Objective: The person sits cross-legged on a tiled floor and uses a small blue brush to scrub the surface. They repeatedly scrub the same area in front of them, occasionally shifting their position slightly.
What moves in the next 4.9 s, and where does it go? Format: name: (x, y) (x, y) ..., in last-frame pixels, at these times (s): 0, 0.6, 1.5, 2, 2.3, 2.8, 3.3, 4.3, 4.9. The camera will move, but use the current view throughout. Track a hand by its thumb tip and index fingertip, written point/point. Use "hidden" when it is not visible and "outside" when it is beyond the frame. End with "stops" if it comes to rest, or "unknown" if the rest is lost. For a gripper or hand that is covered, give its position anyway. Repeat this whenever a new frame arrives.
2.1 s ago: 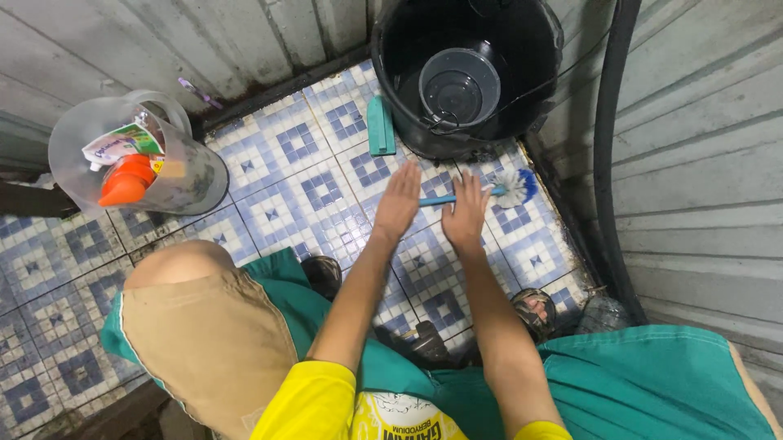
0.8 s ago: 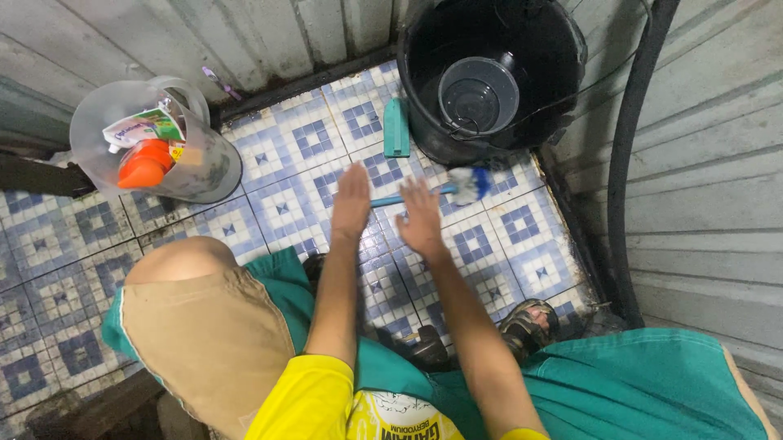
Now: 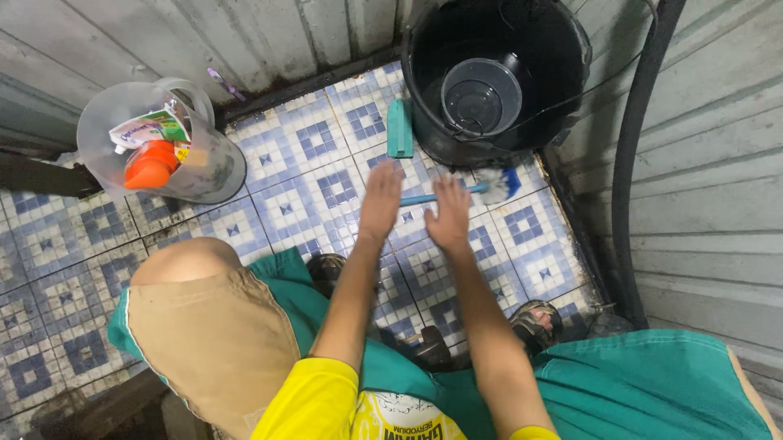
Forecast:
blue toilet brush with blue and white bristles: (449, 194) (452, 195) (407, 205) (401, 213) (440, 203) (429, 202) (426, 201) (436, 214) (458, 212)
left hand: (381, 201)/(398, 169) (387, 195)/(404, 167) (341, 208)/(342, 167) (334, 210)/(337, 169) (373, 205)/(389, 168) (360, 205)/(375, 169) (355, 200)/(368, 167) (375, 207)/(380, 175) (400, 184)/(400, 185)
right hand: (424, 210)/(431, 178) (426, 209)/(439, 178) (383, 225)/(384, 191) (382, 226)/(379, 195) (420, 210)/(428, 181) (411, 211)/(417, 180) (407, 213)/(410, 183) (423, 223)/(422, 198) (447, 211)/(446, 204)

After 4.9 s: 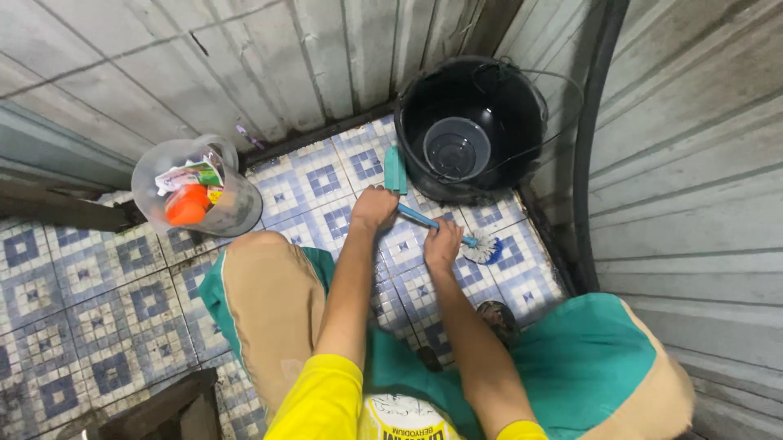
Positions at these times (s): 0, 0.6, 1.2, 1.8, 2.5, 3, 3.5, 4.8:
blue toilet brush with blue and white bristles: (443, 229) (438, 227) (456, 225) (441, 219) (411, 225) (405, 224) (401, 222) (406, 207)
left hand: (391, 205)/(391, 207) (384, 214)/(388, 206) (399, 224)/(411, 205) (390, 218)/(395, 197) (353, 230)/(358, 201) (344, 231)/(349, 200) (345, 221)/(346, 201) (347, 211)/(336, 188)
right hand: (433, 228)/(432, 222) (427, 243)/(430, 212) (437, 242)/(451, 209) (425, 235)/(430, 203) (397, 248)/(394, 214) (391, 250)/(383, 216) (388, 249)/(381, 213) (396, 206)/(399, 204)

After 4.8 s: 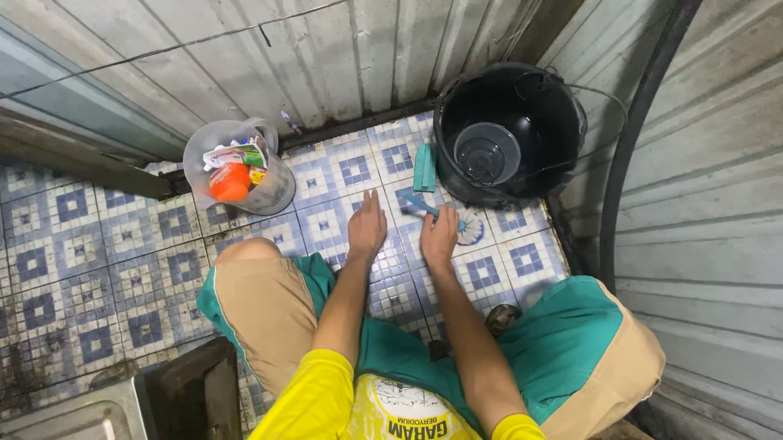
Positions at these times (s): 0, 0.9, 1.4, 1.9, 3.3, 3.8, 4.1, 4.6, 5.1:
blue toilet brush with blue and white bristles: (438, 216) (457, 223) (435, 224) (421, 217) (382, 209) (372, 218) (387, 213) stops
left hand: (382, 213)/(374, 190) (426, 237)/(435, 212) (431, 224)/(440, 217) (421, 215)/(428, 208) (380, 208)/(386, 200) (383, 212)/(378, 216) (400, 210)/(393, 214) stops
right hand: (429, 214)/(433, 213) (486, 208)/(475, 208) (512, 213)/(496, 232) (491, 214)/(484, 230) (445, 204)/(447, 223) (439, 206)/(441, 223) (457, 191)/(455, 209) (457, 185)/(455, 205) (457, 182)/(453, 201)

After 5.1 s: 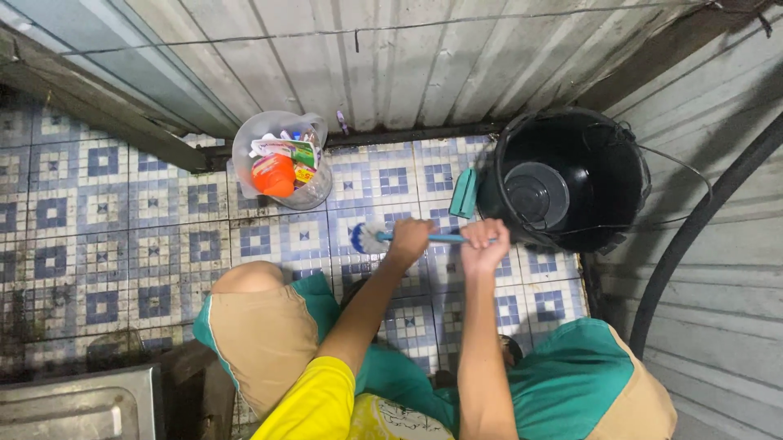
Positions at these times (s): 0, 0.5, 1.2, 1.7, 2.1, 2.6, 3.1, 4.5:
blue toilet brush with blue and white bristles: (420, 238) (422, 241) (423, 239) (434, 242) (432, 245) (449, 249) stops
left hand: (429, 236)/(429, 237) (425, 237)/(425, 240) (425, 232)/(425, 226) (437, 231)/(435, 226) (439, 238)/(435, 230) (478, 266)/(481, 250) (486, 262)/(487, 245) (467, 249)/(471, 244)
right hand: (504, 219)/(496, 238) (500, 225)/(495, 243) (497, 244)/(493, 261) (511, 253)/(507, 268) (508, 256)/(503, 271) (531, 256)/(527, 274) (536, 258)/(529, 274) (522, 273)/(516, 286)

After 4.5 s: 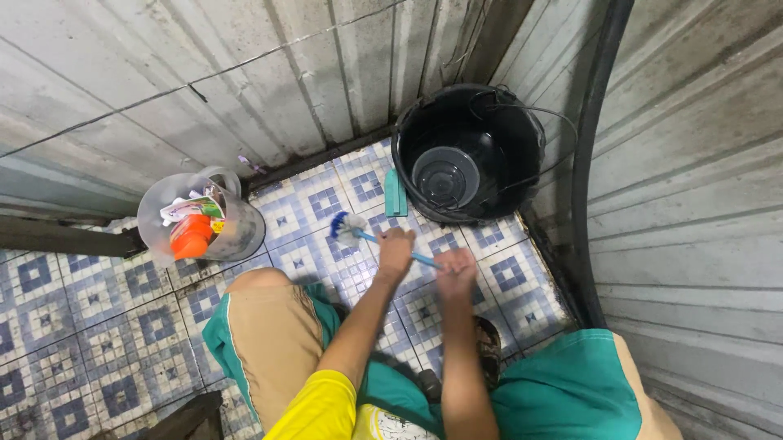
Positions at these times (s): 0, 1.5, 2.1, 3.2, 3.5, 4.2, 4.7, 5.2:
blue toilet brush with blue and white bristles: (393, 247) (393, 239) (397, 239) (350, 224) (368, 227) (365, 237) (385, 239) (387, 241)
left hand: (411, 245)/(415, 239) (412, 246)/(412, 237) (416, 248)/(420, 238) (366, 228)/(371, 226) (390, 233)/(392, 229) (383, 246)/(387, 232) (400, 247)/(407, 239) (404, 250)/(407, 242)
right hand: (466, 251)/(465, 265) (468, 234)/(465, 253) (462, 229)/(460, 244) (409, 226)/(401, 235) (435, 220)/(432, 229) (425, 242)/(423, 250) (447, 247)/(443, 257) (456, 246)/(450, 260)

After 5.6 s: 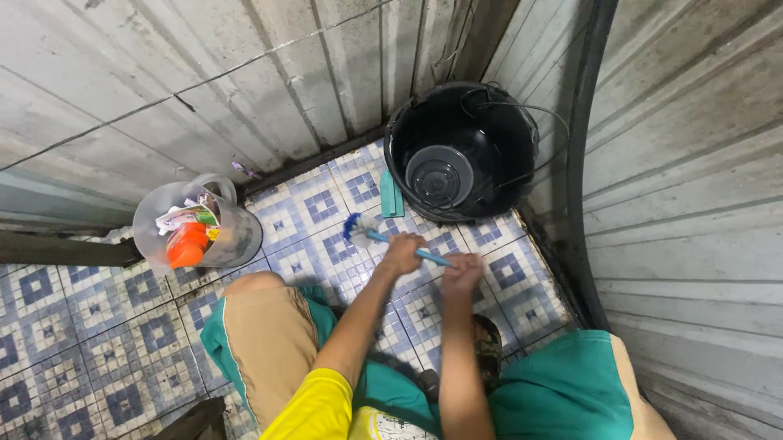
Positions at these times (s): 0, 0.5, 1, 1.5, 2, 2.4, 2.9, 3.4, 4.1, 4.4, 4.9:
blue toilet brush with blue and white bristles: (403, 247) (400, 247) (394, 246) (386, 244) (379, 243) (391, 243) (368, 240) (370, 240) (374, 246) (340, 244) (343, 242)
left hand: (423, 258)/(426, 252) (419, 262)/(423, 254) (410, 255)/(417, 248) (400, 251)/(408, 243) (396, 250)/(401, 240) (404, 249)/(410, 242) (380, 248)/(389, 242) (384, 244)/(392, 244) (392, 250)/(399, 250) (357, 246)/(363, 241) (362, 242)/(365, 237)
right hand: (475, 250)/(469, 262) (469, 251)/(468, 264) (463, 247)/(459, 260) (448, 244)/(445, 256) (441, 243)/(438, 255) (455, 241)/(450, 249) (429, 240)/(425, 248) (438, 234)/(436, 251) (448, 226)/(448, 248) (400, 232)/(401, 250) (401, 232)/(398, 238)

